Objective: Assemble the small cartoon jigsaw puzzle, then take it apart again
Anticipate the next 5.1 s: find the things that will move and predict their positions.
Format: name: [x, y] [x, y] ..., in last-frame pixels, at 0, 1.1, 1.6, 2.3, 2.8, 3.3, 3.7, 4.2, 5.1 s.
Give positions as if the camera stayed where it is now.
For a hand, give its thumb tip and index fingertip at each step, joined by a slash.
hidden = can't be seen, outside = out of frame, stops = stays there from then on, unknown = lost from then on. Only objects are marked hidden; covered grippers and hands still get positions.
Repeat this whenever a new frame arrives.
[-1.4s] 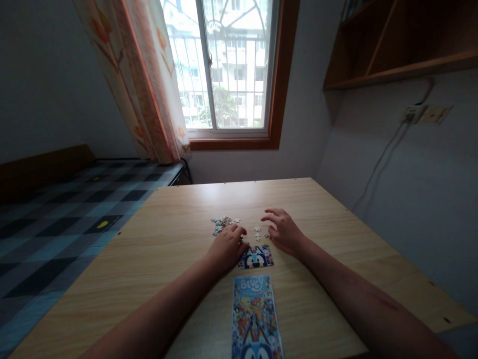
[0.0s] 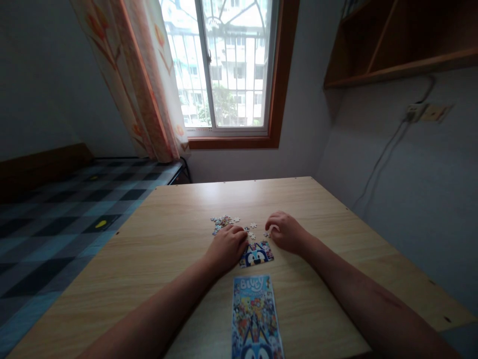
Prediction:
left hand: [248, 242]/[247, 243] [254, 246]/[253, 233] [245, 240]/[248, 230] [251, 248]/[249, 242] [250, 251]/[250, 240] [248, 242]/[247, 241] [244, 237]/[245, 232] [233, 231]/[238, 221] [235, 226]/[238, 222]
right hand: [275, 230]/[266, 233] [269, 225]/[260, 224] [259, 232]/[252, 223] [261, 252]/[253, 233] [259, 249]/[253, 240] [257, 242]/[256, 242] stops

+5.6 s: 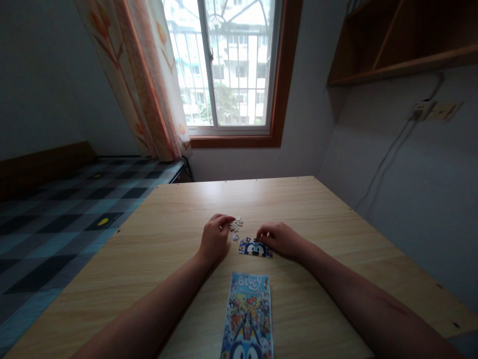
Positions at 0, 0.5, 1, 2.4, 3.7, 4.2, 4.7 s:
left hand: [228, 222]/[235, 221] [227, 220]/[233, 220] [225, 221]/[232, 220] [253, 240]/[253, 240] [251, 237]/[249, 244] [233, 222]/[234, 225] [252, 235]/[252, 231]
right hand: [260, 239]/[257, 241] [260, 239]/[257, 241] [260, 240]/[257, 241] [257, 234]/[256, 234] [257, 232]/[257, 232] [258, 230]/[256, 231] [258, 235]/[253, 230]

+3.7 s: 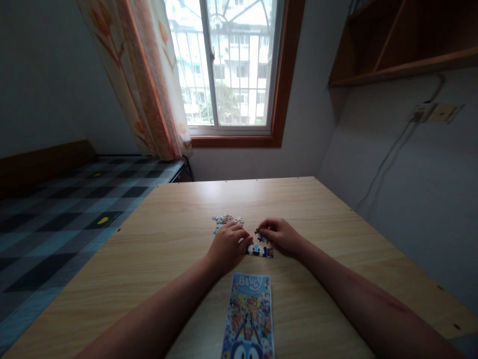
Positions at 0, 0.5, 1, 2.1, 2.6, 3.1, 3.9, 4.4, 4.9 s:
left hand: [252, 237]/[250, 244] [234, 222]/[235, 225] [253, 235]/[253, 232] [236, 222]/[237, 229] [225, 221]/[225, 226] [231, 221]/[234, 219] [236, 223]/[240, 224] [244, 226]/[246, 224] [242, 225]/[243, 229]
right hand: [259, 232]/[258, 232] [259, 230]/[257, 231] [259, 235]/[254, 230] [263, 231]/[253, 214] [265, 229]/[256, 215] [262, 231]/[255, 215] [259, 229]/[257, 219] [258, 227]/[258, 218] [256, 230]/[255, 221]

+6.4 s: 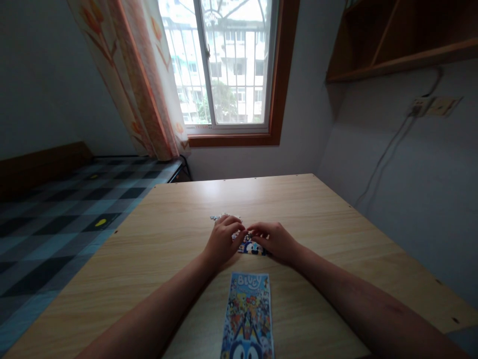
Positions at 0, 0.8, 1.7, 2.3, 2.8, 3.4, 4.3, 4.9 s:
left hand: [247, 230]/[245, 235] [216, 219]/[218, 224] [248, 232]/[248, 227] [229, 220]/[233, 211] [247, 243]/[245, 242] [241, 234]/[239, 237] [249, 245]/[247, 242] [246, 239]/[247, 241]
right hand: [253, 239]/[245, 232] [259, 229]/[254, 230] [252, 230]/[250, 217] [259, 232]/[254, 232] [251, 252]/[252, 241] [253, 250]/[249, 241] [254, 246]/[256, 240] [263, 240]/[257, 242]

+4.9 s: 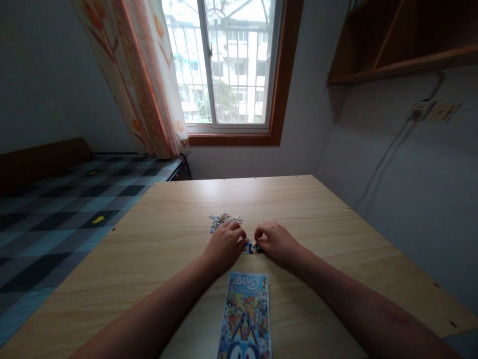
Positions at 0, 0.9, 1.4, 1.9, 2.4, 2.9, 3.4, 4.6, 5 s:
left hand: [245, 239]/[246, 242] [242, 240]/[248, 243] [243, 242]/[252, 241] [236, 229]/[240, 227] [237, 228]/[240, 228] [246, 248]/[245, 246] [248, 250]/[246, 245] [235, 231]/[240, 232] [241, 239]/[244, 238]
right hand: [262, 241]/[256, 243] [266, 237]/[262, 238] [265, 230]/[259, 229] [251, 244]/[252, 240] [259, 225]/[253, 221] [258, 252]/[259, 250] [259, 251]/[251, 235] [246, 249]/[245, 239] [270, 230]/[266, 230]

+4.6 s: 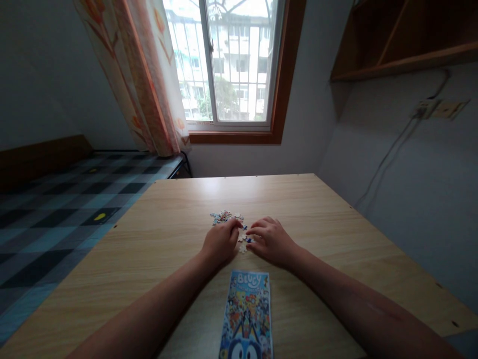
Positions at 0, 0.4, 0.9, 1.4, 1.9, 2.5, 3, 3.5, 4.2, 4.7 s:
assembled cartoon jigsaw section: [250, 240] [258, 247] [258, 247] [258, 247] [258, 247] [258, 247] [258, 247] [258, 247] [256, 243] [255, 241]
pile of loose jigsaw pieces: [227, 217] [227, 217] [235, 224] [230, 225] [234, 224] [236, 221] [229, 226] [225, 222] stops
left hand: [236, 229]/[242, 230] [242, 237]/[245, 236] [236, 228]/[238, 215] [215, 220]/[224, 215] [232, 233]/[238, 230] [240, 232]/[241, 231] [225, 216]/[227, 218] [225, 215]/[228, 214] [245, 241]/[251, 241] [247, 239]/[249, 241]
right hand: [247, 246]/[246, 236] [271, 228]/[267, 228] [261, 232]/[255, 231] [262, 235]/[257, 234] [258, 234]/[255, 234] [257, 236]/[257, 235] [255, 236]/[251, 233] [253, 239]/[244, 231] [264, 247]/[260, 248] [267, 241]/[259, 243]

